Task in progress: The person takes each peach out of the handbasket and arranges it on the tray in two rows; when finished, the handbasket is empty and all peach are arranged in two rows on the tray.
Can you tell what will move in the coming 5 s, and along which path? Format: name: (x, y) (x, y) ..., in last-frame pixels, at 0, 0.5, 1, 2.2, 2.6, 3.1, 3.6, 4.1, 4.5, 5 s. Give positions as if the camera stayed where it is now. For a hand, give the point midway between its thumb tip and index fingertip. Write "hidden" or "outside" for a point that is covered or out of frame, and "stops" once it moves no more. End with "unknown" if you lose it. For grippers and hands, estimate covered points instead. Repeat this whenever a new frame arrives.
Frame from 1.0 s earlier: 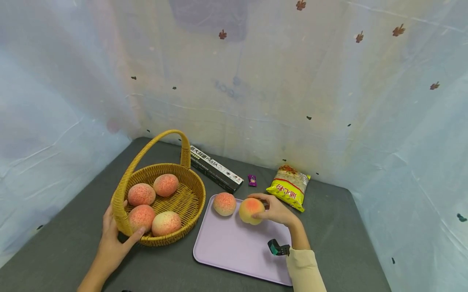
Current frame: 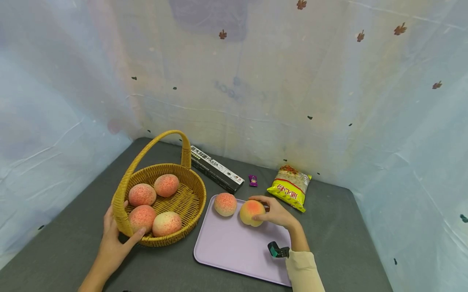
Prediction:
right hand: (248, 208) (248, 209) (248, 209) (249, 204) (245, 199) (238, 193) (226, 189) (213, 187) (202, 185) (186, 184)

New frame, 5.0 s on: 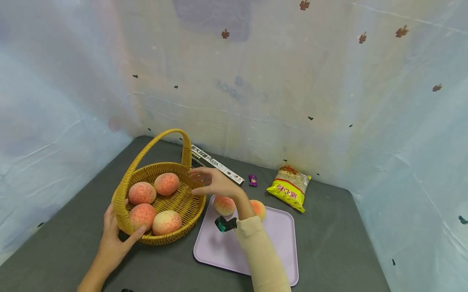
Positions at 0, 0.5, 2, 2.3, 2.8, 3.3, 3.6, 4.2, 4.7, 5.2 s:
right hand: (187, 183) (178, 182) (161, 177) (159, 179) (157, 180) (157, 182) (157, 183) (158, 185) (160, 188) (161, 188)

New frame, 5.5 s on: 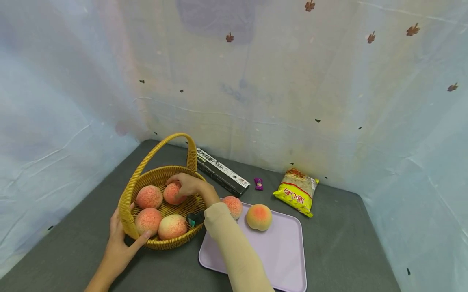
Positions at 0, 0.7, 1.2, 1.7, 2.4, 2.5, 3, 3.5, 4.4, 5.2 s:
pink speckled peach: (175, 193) (175, 193) (174, 192) (174, 190) (175, 191) (176, 191) (182, 190) (186, 190) (193, 189) (199, 188)
right hand: (166, 192) (166, 191) (165, 189) (165, 188) (166, 188) (167, 188) (172, 187) (177, 188) (184, 187) (189, 186)

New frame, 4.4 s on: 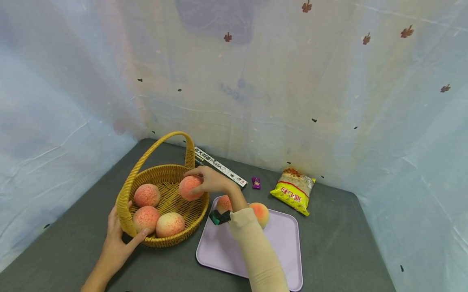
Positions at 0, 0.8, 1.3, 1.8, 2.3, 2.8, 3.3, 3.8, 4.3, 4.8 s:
pink speckled peach: (191, 187) (196, 186) (201, 186) (206, 187) (212, 188) (219, 190) (229, 192) (236, 194) (246, 198) (253, 199)
right hand: (182, 185) (186, 185) (191, 183) (198, 185) (203, 185) (211, 187) (220, 190) (228, 192) (238, 195) (246, 196)

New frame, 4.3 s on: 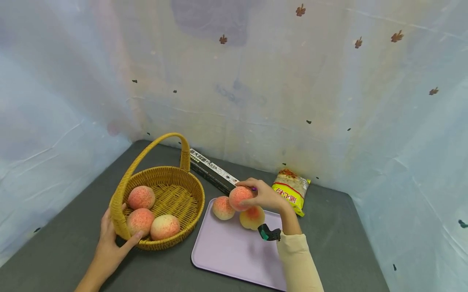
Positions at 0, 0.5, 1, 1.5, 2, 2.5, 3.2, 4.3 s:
pink speckled peach: (241, 199) (249, 200) (257, 203) (265, 204) (272, 208) (277, 211) (281, 215) (286, 219)
right hand: (234, 196) (241, 198) (250, 199) (258, 202) (266, 205) (271, 207) (275, 212) (280, 216)

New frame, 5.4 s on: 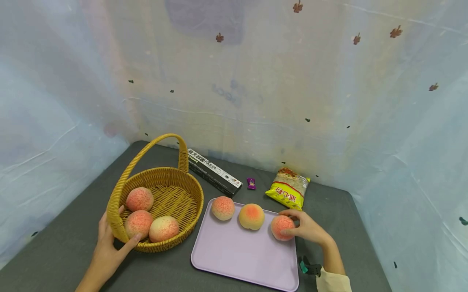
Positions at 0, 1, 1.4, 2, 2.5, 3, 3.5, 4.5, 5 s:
right hand: (278, 223) (277, 224) (277, 224) (281, 214) (272, 206) (256, 202) (244, 198) (211, 192) (198, 190)

